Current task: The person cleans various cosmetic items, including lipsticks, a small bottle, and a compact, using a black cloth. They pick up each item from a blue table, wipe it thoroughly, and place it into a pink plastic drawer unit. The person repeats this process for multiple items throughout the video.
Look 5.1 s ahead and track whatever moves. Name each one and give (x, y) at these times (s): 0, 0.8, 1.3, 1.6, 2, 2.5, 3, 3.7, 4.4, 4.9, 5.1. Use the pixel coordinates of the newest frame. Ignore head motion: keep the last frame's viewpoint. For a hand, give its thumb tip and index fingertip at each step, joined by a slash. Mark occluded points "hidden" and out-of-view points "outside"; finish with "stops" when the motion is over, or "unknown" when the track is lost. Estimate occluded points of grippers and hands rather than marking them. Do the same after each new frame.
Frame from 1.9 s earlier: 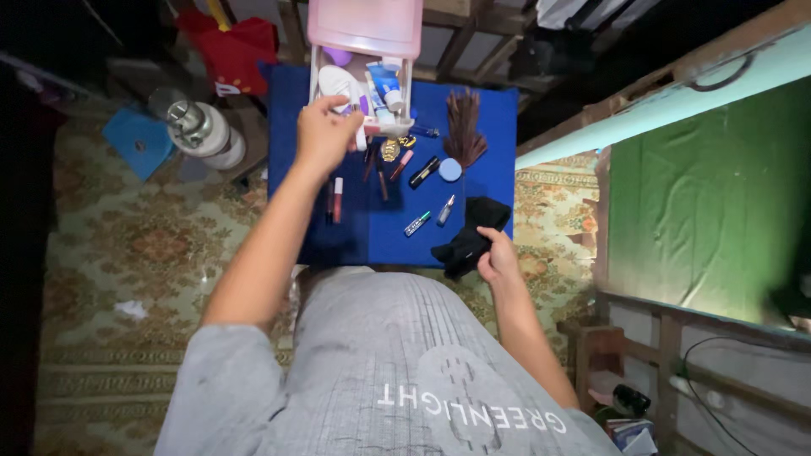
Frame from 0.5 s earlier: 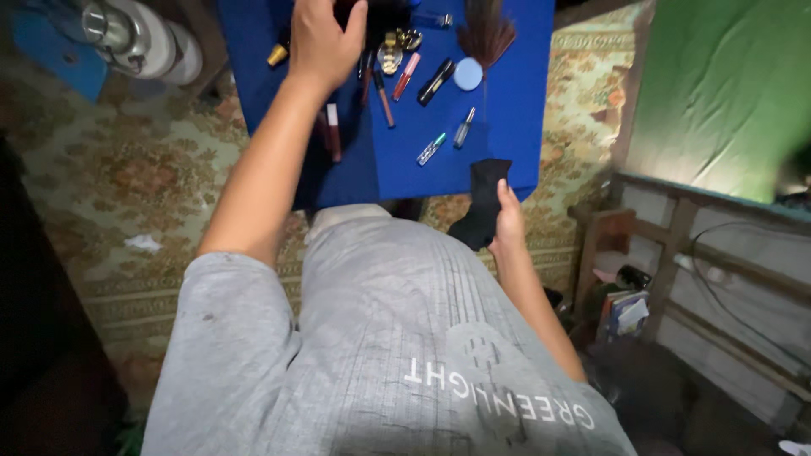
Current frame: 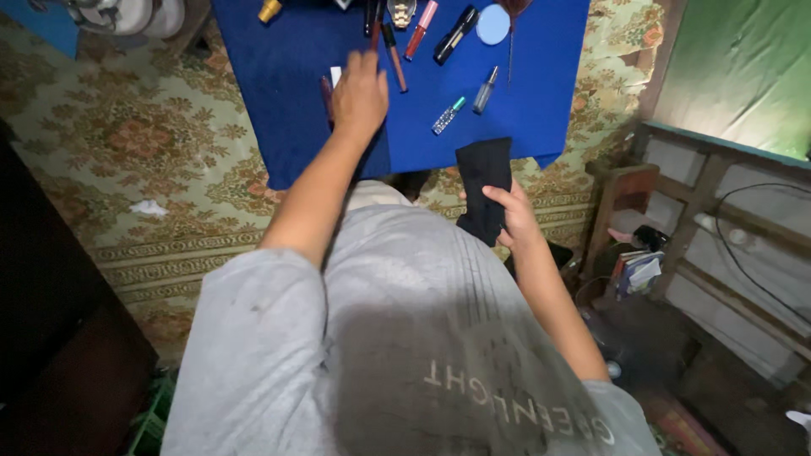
black cloth: (483, 187) (463, 202) (517, 210) (512, 240) (539, 217) (566, 268) (500, 285) (567, 239) (531, 215) (525, 251) (506, 235)
slim red lip pencil: (375, 34) (421, 138) (458, 225) (478, 225) (510, 180) (495, 187) (499, 184) (505, 179) (498, 187) hidden hidden
left hand: (382, 74)/(373, 57) (450, 166)/(454, 154) (470, 245)/(469, 233) (491, 264)/(491, 250) (497, 234)/(510, 214) (500, 236)/(510, 211) (487, 225)/(506, 197) (500, 238)/(521, 207) (502, 241)/(517, 208) (478, 203)/(491, 202) (476, 198)/(486, 196)
right hand: (486, 189)/(480, 166) (487, 219)/(494, 188) (522, 207)/(529, 183) (508, 241)/(511, 215) (551, 233)/(554, 205) (560, 281)/(589, 259) (529, 289)/(551, 268) (584, 236)/(616, 200) (546, 209)/(554, 180) (517, 252)/(549, 241) (516, 235)/(527, 216)

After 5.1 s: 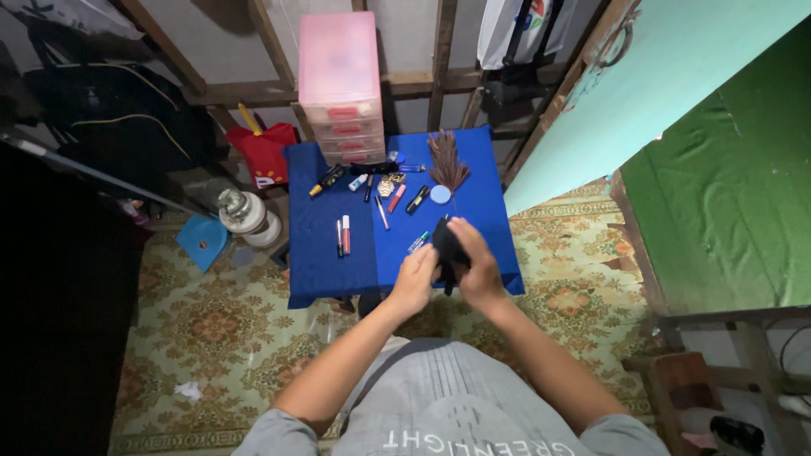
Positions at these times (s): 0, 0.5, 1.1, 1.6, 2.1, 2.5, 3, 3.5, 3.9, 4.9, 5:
black cloth: (447, 251) (433, 259) (473, 255) (445, 254) (453, 260) (465, 253) (453, 255) (452, 252) (444, 263) (431, 217) (430, 213)
slim red lip pencil: hidden hidden (452, 265) (453, 266) (453, 267) (453, 268) hidden hidden hidden (424, 229) (422, 224)
left hand: (435, 252)/(446, 257) (436, 254)/(443, 257) (451, 274)/(455, 255) (436, 255)/(448, 261) (440, 261)/(451, 254) (454, 275)/(454, 261) (442, 266)/(454, 268) (440, 268)/(449, 267) (434, 259)/(443, 261) (423, 237)/(432, 237) (415, 231)/(426, 227)
right hand: (457, 256)/(452, 227) (455, 268)/(443, 243) (478, 244)/(483, 226) (457, 268)/(449, 238) (470, 264)/(463, 235) (466, 250)/(469, 233) (455, 262)/(461, 236) (463, 261)/(460, 238) (454, 266)/(457, 239) (436, 214)/(434, 191) (429, 205)/(434, 185)

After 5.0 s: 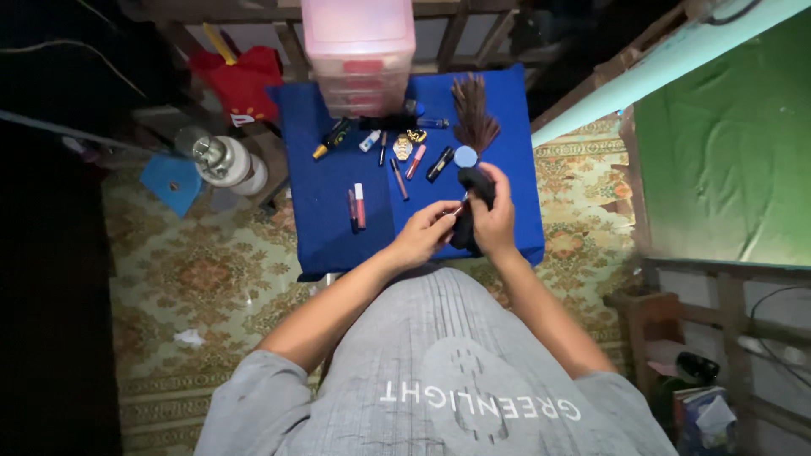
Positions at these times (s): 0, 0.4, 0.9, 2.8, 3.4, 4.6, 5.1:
black cloth: (471, 203) (469, 234) (478, 235) (502, 210) (470, 192) (425, 163) (434, 143)
clear plastic drawer with pink handle: (362, 66) (362, 66) (347, 61) hidden (339, 77) stops
slim red lip pencil: (457, 210) (380, 130) (344, 87) hidden hidden hidden hidden
left hand: (451, 218)/(461, 213) (390, 144)/(389, 139) (358, 90)/(355, 76) (376, 108)/(367, 104) (443, 171)/(442, 165) (379, 159)/(370, 144) (388, 150)/(395, 124)
right hand: (470, 194)/(477, 171) (473, 217)/(477, 206) (486, 225)/(484, 210) (529, 209)/(511, 190) (508, 190)/(509, 179) (478, 141)/(477, 127) (490, 149)/(469, 118)

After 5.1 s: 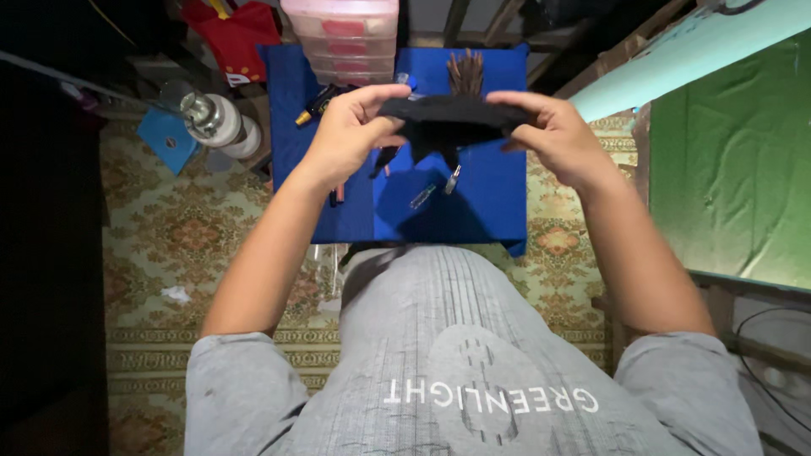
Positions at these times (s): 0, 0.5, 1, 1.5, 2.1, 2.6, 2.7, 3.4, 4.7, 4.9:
black cloth: (450, 123) (456, 111) (461, 142) (444, 206) (458, 182) (486, 226) (496, 228) (481, 139) (450, 155) (488, 139)
small patterned bottle with green cap: (422, 196) (422, 196) (422, 196) (422, 196) (422, 196) (422, 196) (429, 181) (463, 157) (470, 168) (472, 170)
left hand: (397, 125)/(408, 95) (421, 108)/(405, 104) (462, 165)/(444, 138) (417, 180)/(404, 143) (461, 215)/(455, 196) (426, 204)/(425, 186) (424, 202)/(421, 179) (466, 163)/(473, 171) (444, 169)/(452, 183) (463, 176)/(472, 157)
right hand: (512, 136)/(493, 98) (500, 116)/(505, 104) (467, 163)/(468, 157) (454, 225)/(449, 218) (473, 179)/(483, 160) (499, 219)/(478, 220) (510, 227)/(488, 220) (481, 164)/(490, 120) (469, 176)/(475, 135) (488, 151)/(497, 116)

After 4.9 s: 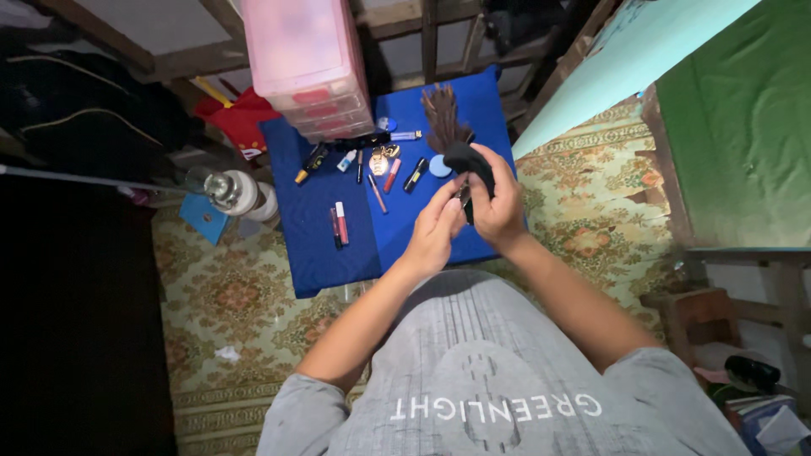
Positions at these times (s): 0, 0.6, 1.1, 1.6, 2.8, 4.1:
black cloth: (470, 170) (428, 169) (433, 191) (429, 176) (432, 199) (423, 185)
small patterned bottle with green cap: (464, 198) (428, 193) (396, 188) (407, 170) hidden (431, 205)
left hand: (456, 205)/(462, 186) (421, 191)/(436, 192) (400, 203)/(393, 176) (396, 184)/(401, 168) (432, 189)/(442, 180) (418, 190)/(431, 188)
right hand: (472, 179)/(473, 148) (439, 194)/(438, 154) (433, 166)/(424, 157) (418, 184)/(427, 143) (457, 200)/(442, 171) (433, 195)/(422, 164)

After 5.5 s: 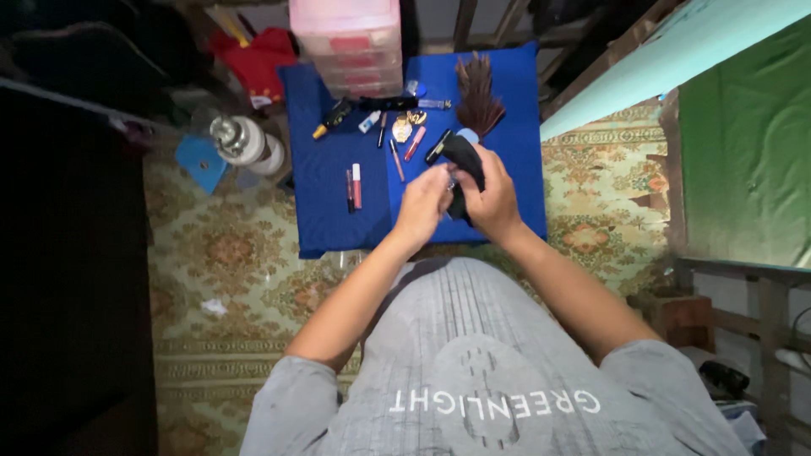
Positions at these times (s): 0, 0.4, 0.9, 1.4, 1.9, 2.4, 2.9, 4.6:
black cloth: (463, 168) (437, 177) (442, 164) (464, 162) (466, 192) (528, 227) (517, 219) (516, 242)
clear plastic drawer with pink handle: (350, 43) (350, 43) (350, 43) (350, 43) (350, 43) (343, 11) (342, 55) hidden
small patterned bottle with green cap: (450, 184) (451, 186) (452, 190) (453, 193) (434, 146) (376, 41) (380, 127) hidden
left hand: (446, 177)/(456, 168) (431, 173)/(442, 175) (435, 177)/(444, 178) (452, 186)/(458, 181) (440, 147)/(431, 133) (371, 38)/(363, 32) (376, 124)/(369, 108) unknown
right hand: (463, 168)/(472, 142) (452, 186)/(447, 147) (452, 179)/(452, 142) (468, 168)/(470, 142) (470, 198)/(468, 164) (535, 210)/(535, 198) (523, 200)/(522, 191) (518, 234)/(523, 222)

